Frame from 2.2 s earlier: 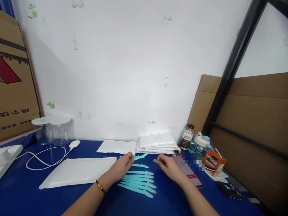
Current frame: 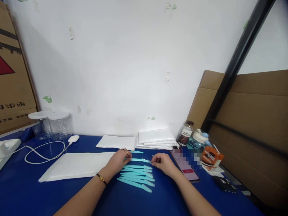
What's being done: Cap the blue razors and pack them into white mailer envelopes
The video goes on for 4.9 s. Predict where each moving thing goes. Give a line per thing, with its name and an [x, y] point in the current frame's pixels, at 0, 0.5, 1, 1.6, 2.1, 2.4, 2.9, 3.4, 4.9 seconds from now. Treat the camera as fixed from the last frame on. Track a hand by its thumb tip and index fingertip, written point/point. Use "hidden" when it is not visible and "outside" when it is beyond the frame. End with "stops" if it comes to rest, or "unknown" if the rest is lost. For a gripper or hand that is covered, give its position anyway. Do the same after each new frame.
bunch of blue razors: [137, 177] [137, 177] [137, 177] [137, 177] [137, 177] [137, 177] [138, 176] [137, 190] outside
blue razor: [133, 152] [133, 152] [133, 152] [137, 160] [137, 161] [137, 161] [137, 161] hidden hidden
clear razor cap: [155, 156] [154, 156] [154, 156] [147, 162] [145, 162] [145, 162] [144, 162] hidden hidden
left hand: [129, 159]/[130, 160] [131, 161]/[133, 163] [132, 157]/[134, 153] [132, 159]/[133, 160] [133, 160]/[134, 161] [133, 160]/[134, 161] [138, 169]/[137, 157] [133, 193]/[136, 184] outside
right hand: [154, 164]/[153, 164] [149, 165]/[150, 164] [158, 157]/[156, 157] [150, 163]/[150, 163] [150, 163]/[150, 163] [148, 163]/[148, 163] [142, 172]/[143, 154] [142, 193]/[137, 184] outside

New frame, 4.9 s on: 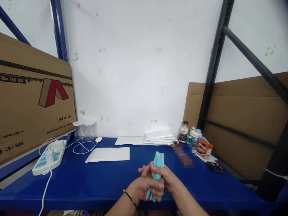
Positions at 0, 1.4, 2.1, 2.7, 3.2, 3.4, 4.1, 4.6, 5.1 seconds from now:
white padded mailer envelope: [109, 154] [118, 167] [138, 160] [141, 162] [143, 162] [143, 162] [143, 164] [144, 151] [141, 154]
bunch of blue razors: [157, 173] [175, 165] [182, 159] [164, 186] [167, 177] [159, 184] [164, 184] [148, 140] hidden
left hand: [164, 191]/[158, 188] [126, 180]/[136, 155] [128, 144]/[137, 144] [135, 149]/[143, 149] [137, 150]/[145, 150] [136, 151]/[145, 150] [138, 151]/[146, 151] [141, 148]/[143, 142] [137, 145]/[144, 143]
right hand: [155, 165]/[154, 173] [171, 155]/[173, 165] [175, 151]/[168, 155] [155, 186]/[149, 183] [157, 179]/[150, 172] [149, 197]/[146, 182] [148, 183]/[147, 177] [143, 148]/[143, 143] [152, 161]/[149, 160]

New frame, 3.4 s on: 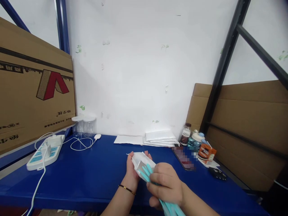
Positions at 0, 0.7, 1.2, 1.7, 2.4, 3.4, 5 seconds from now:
white padded mailer envelope: [142, 164] [142, 166] [145, 152] [140, 155] [137, 147] [130, 139] [131, 146]
stack of white mailer envelopes: [160, 138] [160, 138] [160, 138] [160, 138] [160, 138] hidden [135, 131]
bunch of blue razors: [161, 192] [166, 192] [151, 141] hidden hidden hidden hidden
left hand: [136, 151]/[145, 151] [138, 152]/[146, 153] [141, 149]/[144, 143] [137, 146]/[144, 144] [131, 144]/[140, 143] [130, 145]/[129, 139] [122, 153]/[129, 146]
right hand: [150, 207]/[146, 189] [149, 190]/[148, 183] [144, 150]/[145, 144] [153, 165]/[150, 164] [153, 151]/[150, 150] unknown

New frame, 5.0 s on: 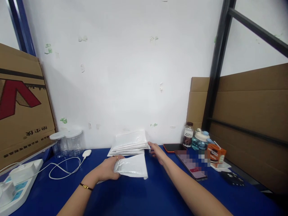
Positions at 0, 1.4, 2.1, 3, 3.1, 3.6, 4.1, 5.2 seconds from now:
white padded mailer envelope: [127, 166] [132, 160] [121, 159] [89, 173] [88, 176] [85, 177] stops
bunch of blue razors: hidden [151, 170] [147, 168] [144, 171] [144, 171] [156, 177] [155, 184] [155, 184]
blue razor: hidden hidden hidden hidden hidden hidden [152, 176] [142, 165]
clear razor cap: hidden hidden hidden hidden hidden hidden [163, 174] [162, 165]
left hand: [117, 176]/[125, 163] [124, 159]/[130, 150] [114, 160]/[121, 149] [88, 178]/[99, 152] [110, 179]/[115, 152] [155, 181]/[152, 172] [151, 179]/[149, 177] [138, 165]/[139, 163]
right hand: [149, 142]/[148, 145] [156, 161]/[157, 159] [146, 173]/[142, 165] [164, 157]/[157, 152] [166, 159]/[157, 153] [165, 173]/[161, 172] [164, 174]/[162, 173] [162, 167]/[162, 166]

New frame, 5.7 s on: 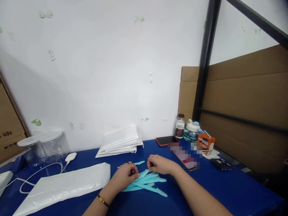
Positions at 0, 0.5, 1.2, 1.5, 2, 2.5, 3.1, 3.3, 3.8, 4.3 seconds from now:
blue razor: [139, 176] [131, 165] [133, 169] [133, 169] hidden hidden hidden hidden hidden hidden
blue razor: hidden hidden [140, 175] [140, 175] [139, 174] [128, 165] hidden hidden hidden hidden
blue razor: hidden hidden hidden hidden hidden [143, 182] [143, 182] [144, 182] [140, 176] [129, 165]
left hand: [138, 174]/[137, 175] [127, 164]/[127, 165] [130, 170]/[129, 171] [128, 166]/[129, 164] [135, 173]/[134, 174] [126, 169]/[125, 165] [136, 177]/[135, 174] [141, 187]/[139, 184] [138, 173]/[136, 177] [125, 166]/[125, 164]
right hand: [151, 171]/[149, 170] [159, 159]/[157, 159] [151, 169]/[152, 167] [156, 159]/[155, 160] [149, 177]/[151, 175] [157, 162]/[157, 162] [159, 144]/[159, 137] [155, 163]/[155, 161] [150, 179]/[149, 176] [158, 165]/[156, 165]

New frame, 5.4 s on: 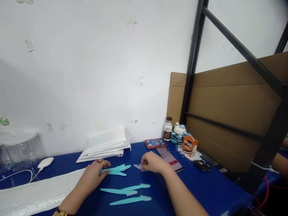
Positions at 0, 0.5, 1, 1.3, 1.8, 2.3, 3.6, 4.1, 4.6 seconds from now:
blue razor: [119, 191] [123, 180] [112, 169] hidden hidden hidden hidden hidden hidden
blue razor: [134, 188] [134, 188] [134, 188] [133, 187] [126, 177] [117, 171] hidden hidden hidden
blue razor: [130, 200] [130, 200] [130, 200] [130, 200] [130, 200] [130, 200] [120, 167] stops
left hand: [109, 170]/[110, 170] [119, 183]/[117, 184] [110, 174]/[111, 170] [124, 190]/[124, 187] [117, 177]/[116, 179] [117, 180]/[116, 175] [116, 169]/[116, 171] stops
right hand: [143, 170]/[142, 169] [136, 171]/[137, 176] [144, 167]/[143, 167] [146, 185]/[145, 180] [140, 180]/[140, 176] [145, 165]/[145, 167] [151, 177]/[148, 176] [139, 165]/[142, 162] [134, 164]/[136, 162]

